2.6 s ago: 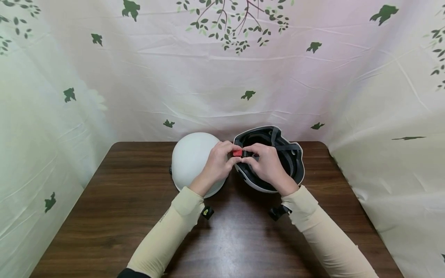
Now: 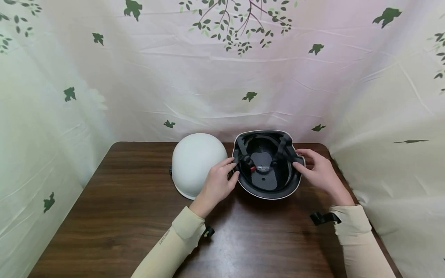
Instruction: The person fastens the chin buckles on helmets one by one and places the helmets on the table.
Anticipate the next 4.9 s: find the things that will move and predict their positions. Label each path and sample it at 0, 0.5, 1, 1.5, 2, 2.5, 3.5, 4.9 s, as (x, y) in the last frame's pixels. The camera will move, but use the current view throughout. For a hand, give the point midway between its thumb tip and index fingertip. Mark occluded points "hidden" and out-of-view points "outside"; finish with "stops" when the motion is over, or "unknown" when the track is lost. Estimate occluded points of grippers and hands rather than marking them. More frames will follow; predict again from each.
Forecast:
left hand: (241, 168) (241, 173) (245, 177) (247, 179) (250, 183) (249, 181) (285, 158) (250, 150)
right hand: (300, 157) (300, 156) (306, 148) (307, 148) (301, 154) (297, 154) (293, 153) (296, 149)

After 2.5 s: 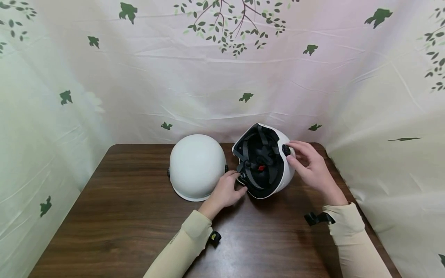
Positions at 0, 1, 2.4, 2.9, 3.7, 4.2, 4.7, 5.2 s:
left hand: (247, 181) (281, 157) (247, 150) (248, 151) (241, 151) (243, 165) (246, 169) (248, 173)
right hand: (293, 153) (289, 153) (292, 148) (292, 147) (287, 152) (285, 156) (286, 161) (282, 165)

